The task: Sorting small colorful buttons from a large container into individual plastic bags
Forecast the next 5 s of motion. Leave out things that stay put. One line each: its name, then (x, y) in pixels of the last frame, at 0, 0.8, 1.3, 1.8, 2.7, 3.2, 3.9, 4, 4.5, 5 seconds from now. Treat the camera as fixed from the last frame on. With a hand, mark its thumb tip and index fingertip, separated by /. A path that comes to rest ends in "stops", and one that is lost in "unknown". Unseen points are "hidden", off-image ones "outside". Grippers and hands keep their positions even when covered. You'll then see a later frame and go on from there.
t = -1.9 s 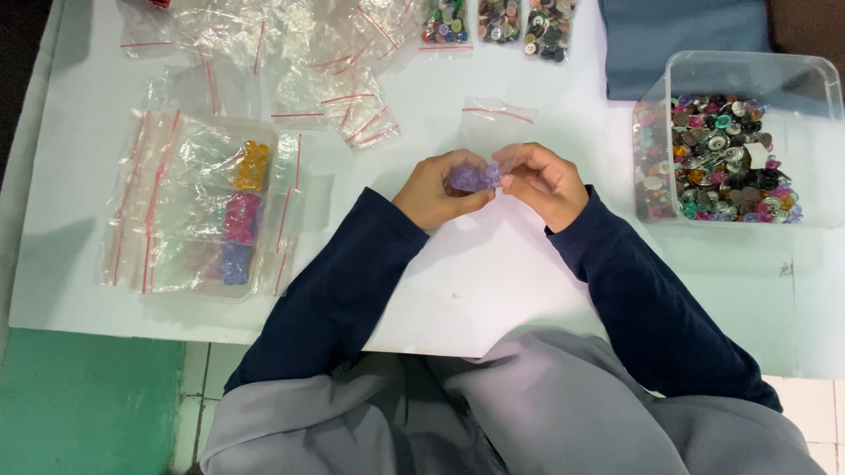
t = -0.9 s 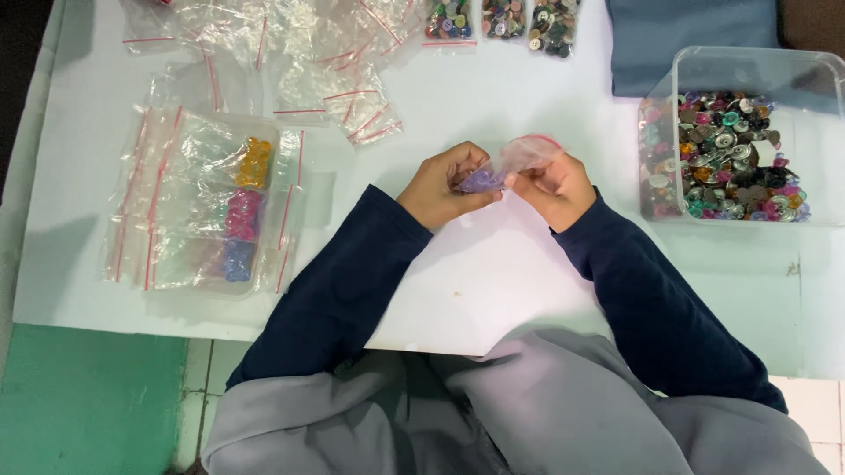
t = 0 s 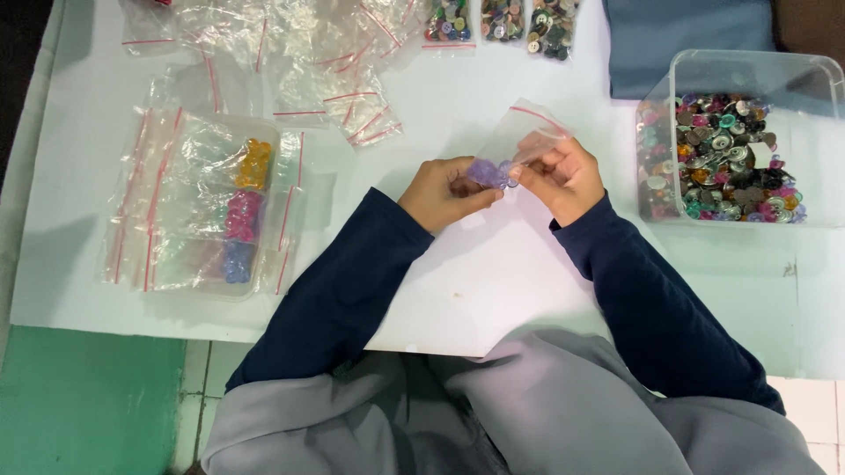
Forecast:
left hand: (495, 196)/(493, 187) (500, 189)/(495, 186) (498, 175)/(502, 158) (496, 169)/(500, 154) (487, 177)/(483, 173) (487, 174)/(475, 175) (502, 194)/(494, 175) (501, 191)/(493, 177) (500, 187)/(498, 180) (500, 189)/(499, 170)
right hand: (511, 172)/(522, 143) (514, 166)/(522, 145) (517, 167)/(526, 138) (521, 163)/(529, 138) (521, 162)/(530, 136) (522, 163)/(531, 140) (512, 172)/(509, 163) (511, 172)/(507, 164) (509, 172)/(502, 165) (512, 172)/(510, 158)

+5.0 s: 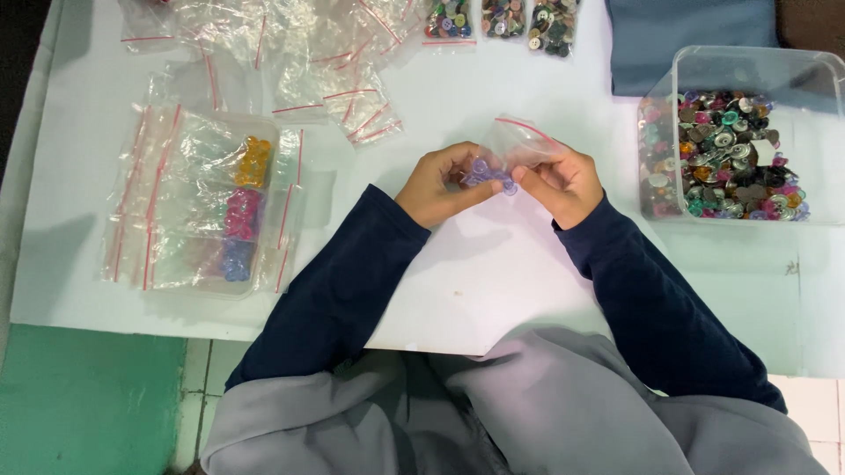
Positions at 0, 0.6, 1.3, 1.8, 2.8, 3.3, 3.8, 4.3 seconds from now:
left hand: (501, 186)/(499, 168) (499, 174)/(495, 168) (493, 158)/(502, 161) (491, 165)/(492, 168) (499, 191)/(493, 185) (500, 191)/(495, 172) (488, 168)/(487, 176) (487, 176)/(482, 167)
right hand: (512, 169)/(510, 155) (516, 168)/(522, 162) (517, 166)/(519, 141) (509, 171)/(515, 147) (512, 169)/(520, 145) (511, 168)/(523, 140) (508, 171)/(518, 146) (509, 171)/(508, 155)

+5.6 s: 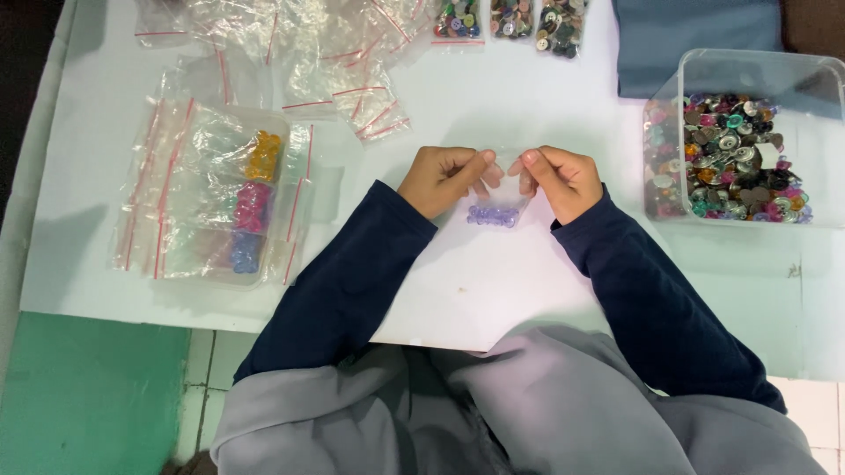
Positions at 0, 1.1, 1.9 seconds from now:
small zip bag of purple buttons: (500, 189) (337, 176) (242, 208)
left hand: (492, 156)/(497, 184) (340, 221)/(320, 215) (261, 228)/(236, 221)
right hand: (528, 153)/(516, 175) (370, 170)/(368, 142) (256, 192)/(237, 174)

